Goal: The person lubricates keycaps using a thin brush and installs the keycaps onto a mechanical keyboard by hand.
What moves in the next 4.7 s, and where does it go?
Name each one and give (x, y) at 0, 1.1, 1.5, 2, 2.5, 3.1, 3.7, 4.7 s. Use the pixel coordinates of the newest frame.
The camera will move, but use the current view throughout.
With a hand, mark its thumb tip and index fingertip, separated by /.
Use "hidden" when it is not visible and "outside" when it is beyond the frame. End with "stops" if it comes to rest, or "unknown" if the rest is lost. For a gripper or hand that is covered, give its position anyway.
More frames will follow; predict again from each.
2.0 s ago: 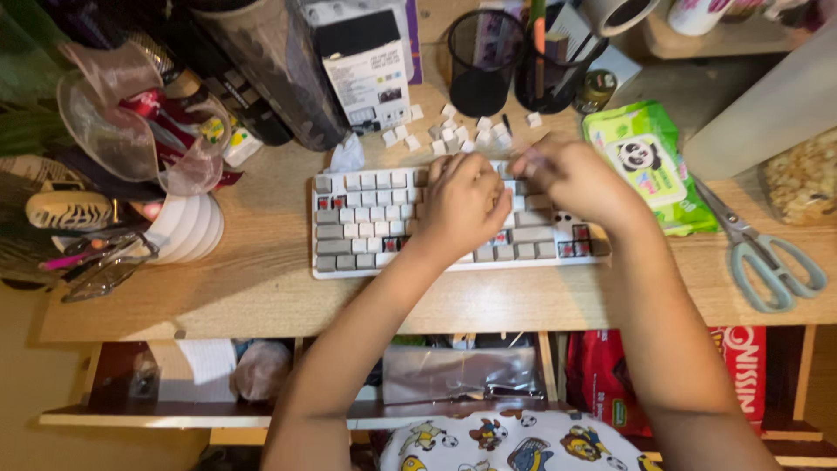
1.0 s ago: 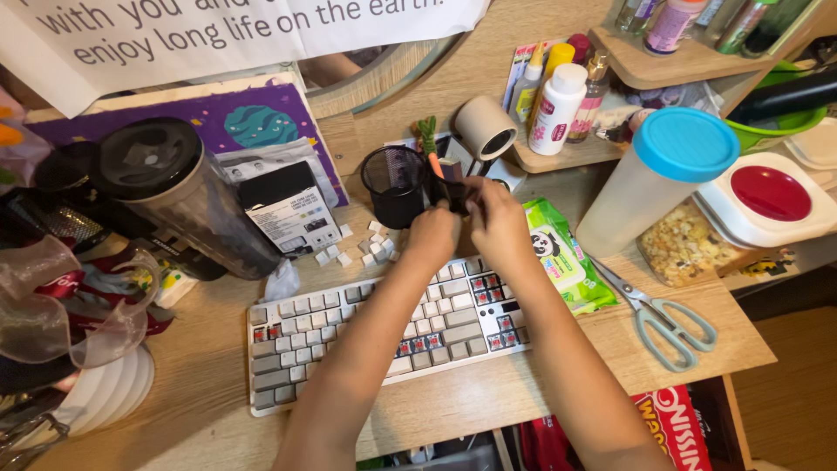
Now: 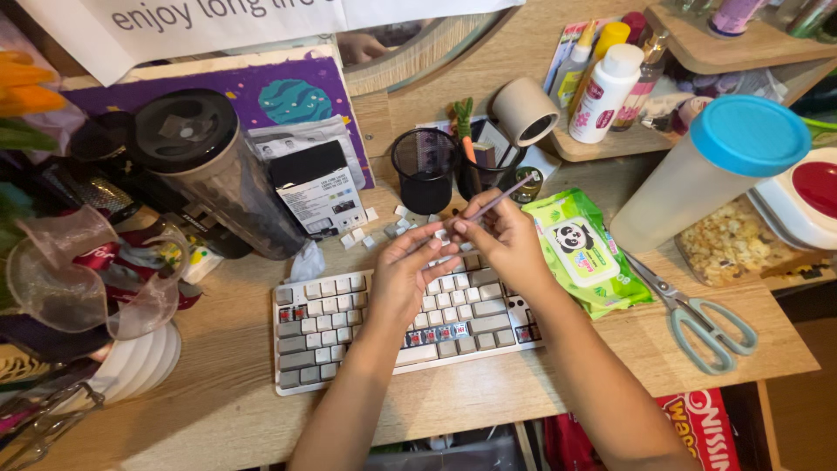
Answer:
thin lilac brush: (494, 201) (486, 211) (488, 210) (490, 210) (496, 208) (457, 246) (462, 271) (424, 298)
white keycap: (441, 234) (439, 237) (441, 236) (442, 241) (432, 241) (433, 289) (446, 318) hidden
left hand: (436, 240)/(442, 226) (432, 240)/(439, 227) (432, 241)/(439, 228) (433, 243)/(440, 229) (422, 245)/(429, 233) (435, 299)/(430, 275) (446, 329)/(451, 310) (449, 343)/(439, 346)
right hand: (462, 224)/(469, 212) (457, 228)/(465, 223) (455, 228)/(464, 225) (459, 225)/(466, 222) (471, 216)/(479, 210) (453, 265)/(443, 260) (454, 307)/(453, 291) (456, 329)/(442, 309)

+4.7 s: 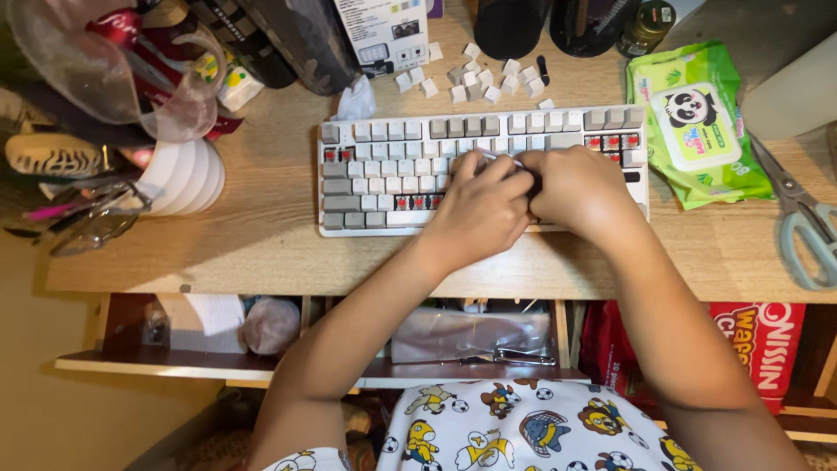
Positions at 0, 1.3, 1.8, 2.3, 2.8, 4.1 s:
thin lilac brush: (504, 160) (513, 103) outside outside outside (585, 50)
white keycap: hidden hidden hidden hidden (503, 42) (494, 94)
left hand: (527, 215)/(513, 217) (500, 132)/(505, 125) (487, 36)/(487, 41) (500, 23)/(491, 36) (500, 43)/(496, 42) (480, 89)/(497, 71)
right hand: (536, 201)/(522, 176) (528, 126)/(528, 115) outside/(522, 14) outside/(519, 12) outside (520, 62)/(535, 67)

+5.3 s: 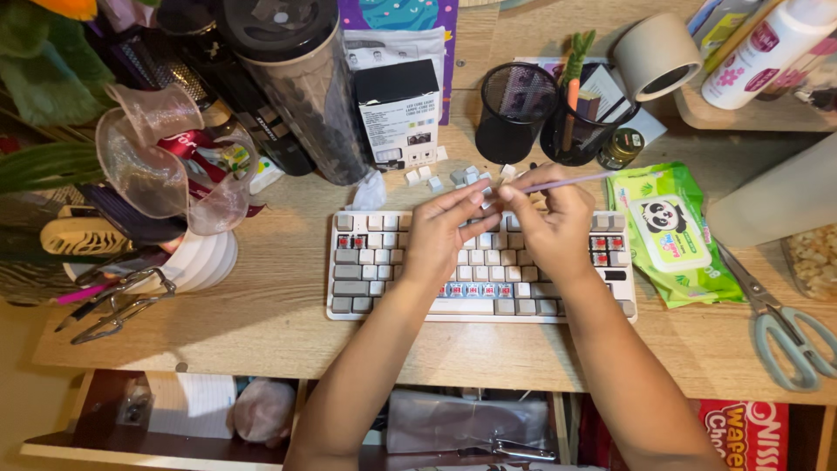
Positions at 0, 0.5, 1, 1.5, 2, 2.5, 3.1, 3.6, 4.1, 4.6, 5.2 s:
thin lilac brush: (556, 183) (556, 180) (561, 182) (559, 176) (532, 223) (512, 246) (494, 247) (493, 248) (535, 173) (495, 157) (507, 146)
white keycap: (488, 195) (491, 201) (490, 197) (506, 240) (512, 271) hidden hidden hidden (505, 288) stops
left hand: (476, 195)/(487, 182) (481, 197)/(492, 182) (478, 194)/(489, 179) (507, 251)/(511, 224) (506, 276)/(507, 277) (507, 292)/(506, 288) (515, 300)/(502, 299) (511, 296)/(503, 286) (487, 220)/(481, 220) (467, 172)/(473, 164) (467, 166)/(473, 155)
right hand: (506, 188)/(516, 189) (509, 183)/(518, 184) (508, 187)/(519, 188) (544, 196)/(532, 190) (521, 256)/(519, 241) (523, 281)/(520, 270) (523, 287)/(510, 261) (516, 281)/(513, 263) (539, 197)/(535, 195) (505, 177)/(500, 173) (516, 174)/(510, 170)

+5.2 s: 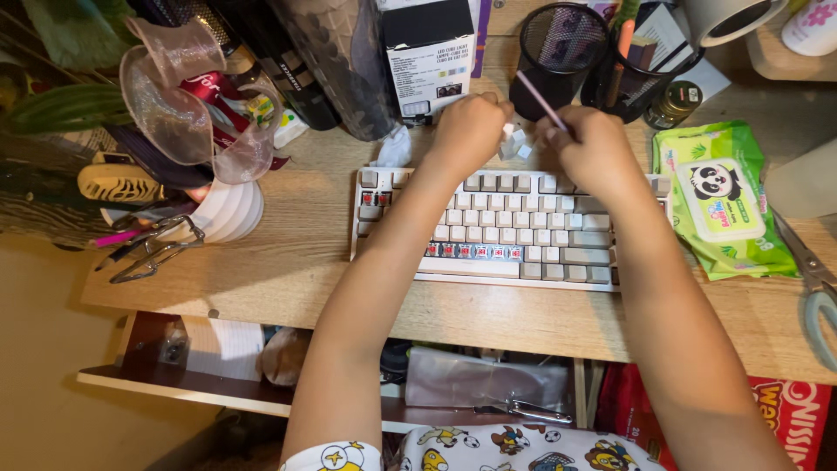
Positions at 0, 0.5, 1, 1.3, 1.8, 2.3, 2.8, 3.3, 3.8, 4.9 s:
thin lilac brush: (543, 102) (578, 100) (621, 118) (632, 113) (645, 111) (624, 111) (633, 110) (623, 111) (522, 207) (507, 214)
white keycap: (507, 130) (538, 140) (536, 146) (533, 145) (540, 155) (542, 156) (540, 154) (537, 164) (511, 249) hidden
left hand: (497, 126)/(504, 114) (543, 154)/(539, 130) (524, 152)/(537, 129) (537, 158)/(532, 126) (547, 162)/(546, 133) (542, 165)/(547, 118) (539, 165)/(543, 121) (535, 176)/(542, 146) (507, 259)/(514, 242) (522, 270)/(510, 266)
right hand: (551, 134)/(544, 129) (554, 129)/(545, 140) (597, 112)/(588, 124) (596, 112)/(586, 129) (613, 109)/(604, 126) (593, 104)/(587, 122) (591, 111)/(583, 132) (585, 113)/(580, 132) (526, 228)/(521, 220) (529, 248)/(523, 223)

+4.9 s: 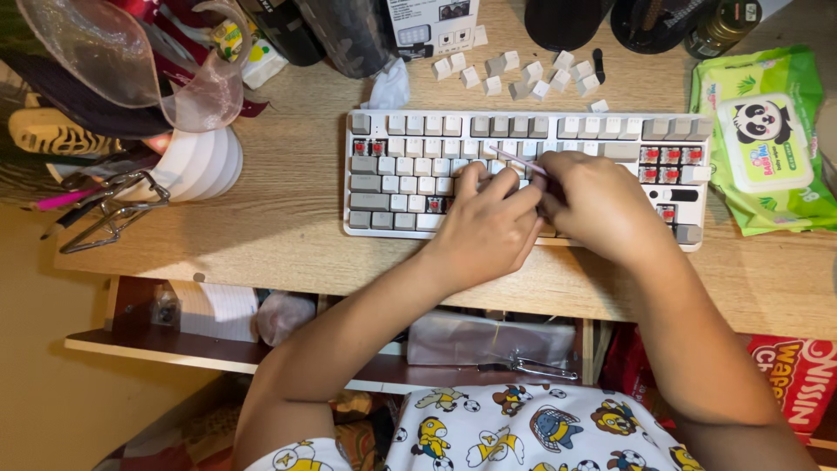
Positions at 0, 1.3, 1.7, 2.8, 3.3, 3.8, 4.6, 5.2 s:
thin lilac brush: (522, 162) outside outside (639, 6) (635, 1) outside outside (595, 20)
white keycap: hidden hidden (496, 39) (523, 68) (517, 63) (521, 73) (534, 70) (525, 133)
left hand: (539, 227)/(525, 222) (464, 62)/(468, 63) (491, 53)/(481, 35) (509, 66)/(528, 43) (505, 66)/(523, 46) (508, 70)/(524, 52) (517, 72)/(535, 54) (513, 133)/(527, 105)
right hand: (546, 201)/(540, 173) (506, 25)/(507, 24) (557, 7)/outside (563, 36)/(577, 29) (559, 35)/(568, 30) (565, 24)/(580, 28) (577, 20)/(590, 27) (572, 63)/(560, 75)

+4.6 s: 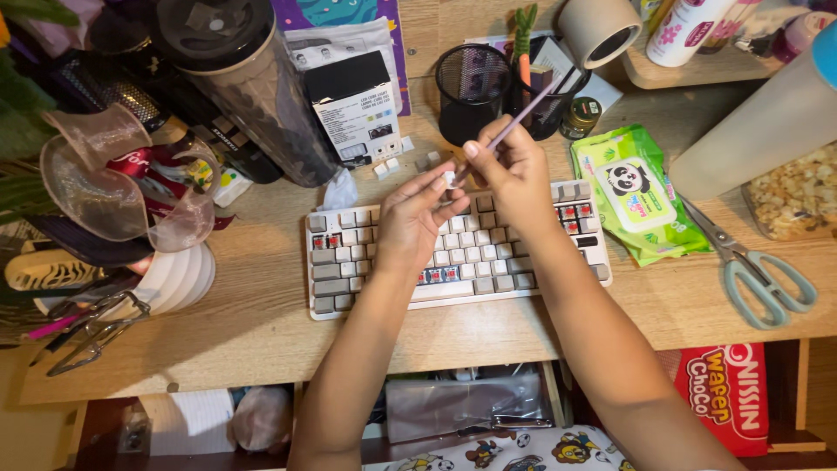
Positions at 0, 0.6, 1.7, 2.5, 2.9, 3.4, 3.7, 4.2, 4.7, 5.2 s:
thin lilac brush: (510, 126) (482, 144) (432, 247) (405, 153) (393, 125) (404, 124) (471, 94) (513, 164) (484, 188) (494, 188)
white keycap: (450, 178) (446, 227) hidden (445, 273) stops
white keycap: hidden hidden hidden hidden hidden hidden (414, 147) (440, 227) (445, 247) (440, 235)
left hand: (437, 181)/(449, 166) (440, 226)/(447, 204) (457, 295)/(443, 288) (393, 195)/(395, 189) (382, 154)/(382, 153) (382, 162)/(389, 150) (412, 158)/(408, 138) (436, 234)/(438, 215) (453, 255)/(437, 224) (451, 242)/(431, 220)
right hand: (467, 146)/(478, 149) (473, 173)/(467, 181) (461, 269)/(450, 250) (401, 175)/(408, 180) (386, 148)/(388, 144) (403, 154)/(396, 147) (434, 139)/(438, 124) (465, 198)/(477, 187) (450, 225)/(458, 218) (453, 217)/(458, 217)

